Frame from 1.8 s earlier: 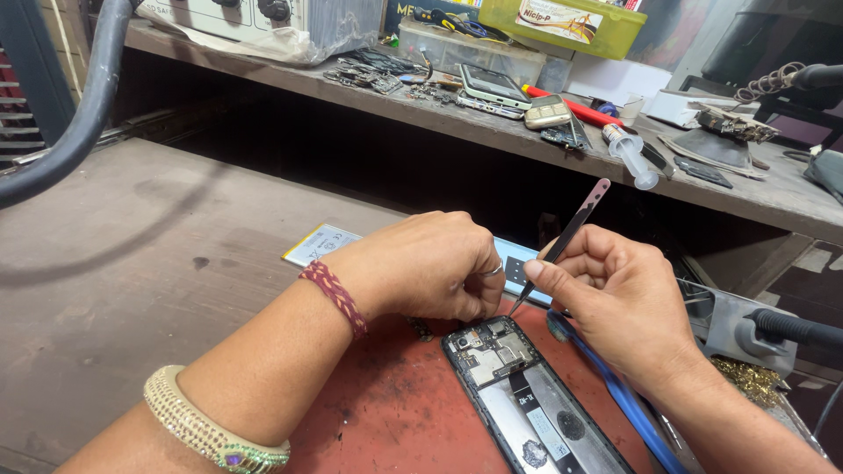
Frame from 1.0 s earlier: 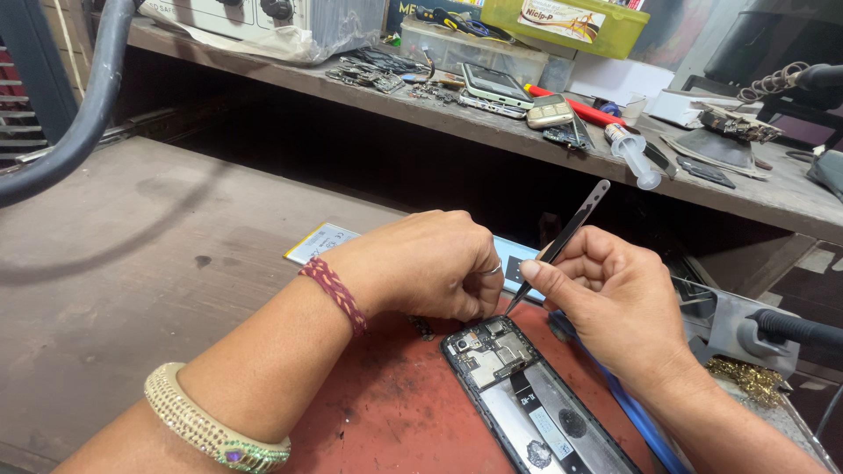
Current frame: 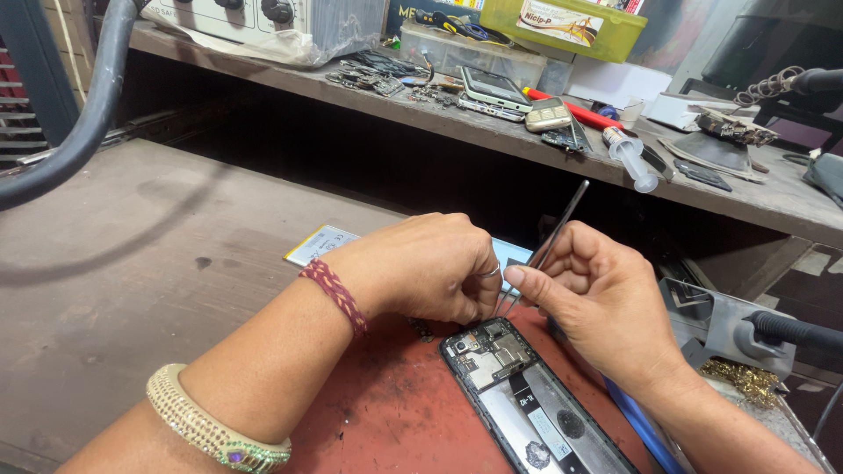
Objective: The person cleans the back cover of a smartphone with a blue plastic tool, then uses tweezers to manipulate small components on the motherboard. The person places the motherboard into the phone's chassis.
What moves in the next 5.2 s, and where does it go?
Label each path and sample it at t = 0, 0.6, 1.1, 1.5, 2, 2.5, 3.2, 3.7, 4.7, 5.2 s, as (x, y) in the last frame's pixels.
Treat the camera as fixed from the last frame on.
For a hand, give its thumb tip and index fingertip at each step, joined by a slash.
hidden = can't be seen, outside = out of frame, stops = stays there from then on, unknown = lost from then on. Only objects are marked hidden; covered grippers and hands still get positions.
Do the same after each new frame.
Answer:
black metal tweezers: (544, 249) (541, 245) (564, 238) (554, 241) (551, 244) stops
right hand: (517, 273)/(534, 276) (517, 263)/(536, 270) (539, 259)/(553, 259) (534, 266)/(542, 248) (519, 268)/(528, 259) (513, 267)/(524, 258) (523, 259)/(532, 252) (521, 262)/(529, 255) (517, 266)/(525, 257) (514, 266)/(526, 262)

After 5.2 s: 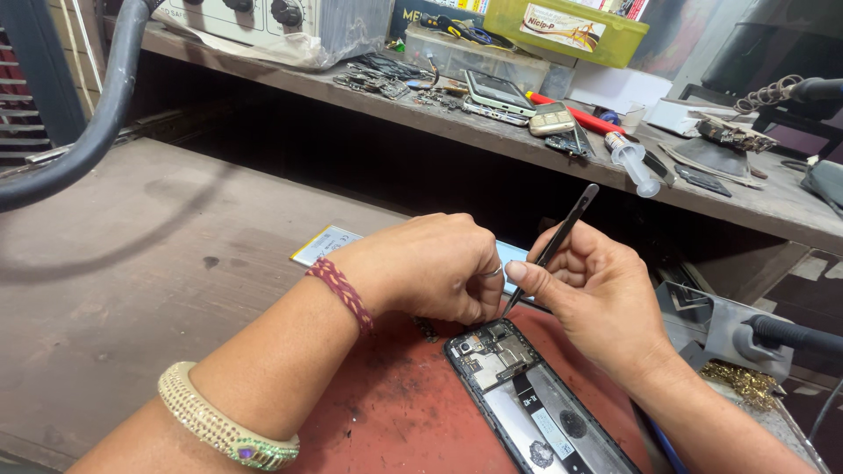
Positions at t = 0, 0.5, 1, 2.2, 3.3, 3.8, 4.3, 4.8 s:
black metal tweezers: (551, 250) (560, 250) (557, 253) (571, 251) stops
left hand: (467, 310)/(478, 318) (470, 314)/(482, 320) (474, 310)/(485, 318) (495, 300)/(499, 301) (498, 301)/(497, 301) (484, 300)/(488, 304) (479, 306)/(485, 311) (467, 315)/(481, 320)
right hand: (517, 267)/(529, 263) (529, 261)/(542, 257) (525, 267)/(536, 262) (543, 265)/(552, 257) stops

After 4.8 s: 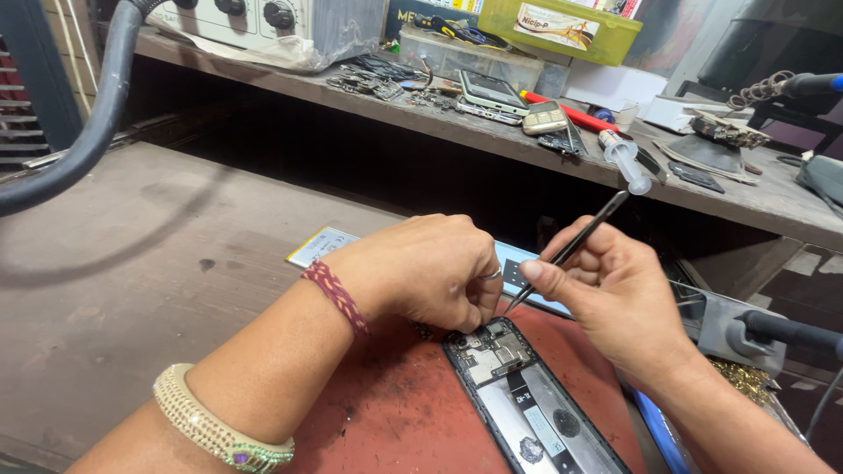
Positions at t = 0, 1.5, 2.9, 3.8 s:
black metal tweezers: (565, 253) (545, 261) (534, 269) (533, 260)
left hand: (463, 315)/(476, 320) (454, 308)/(469, 318) (443, 325)/(460, 325) (432, 323)/(447, 321)
right hand: (533, 267)/(546, 259) (511, 280)/(521, 270) (503, 287)/(514, 274) (504, 276)/(513, 266)

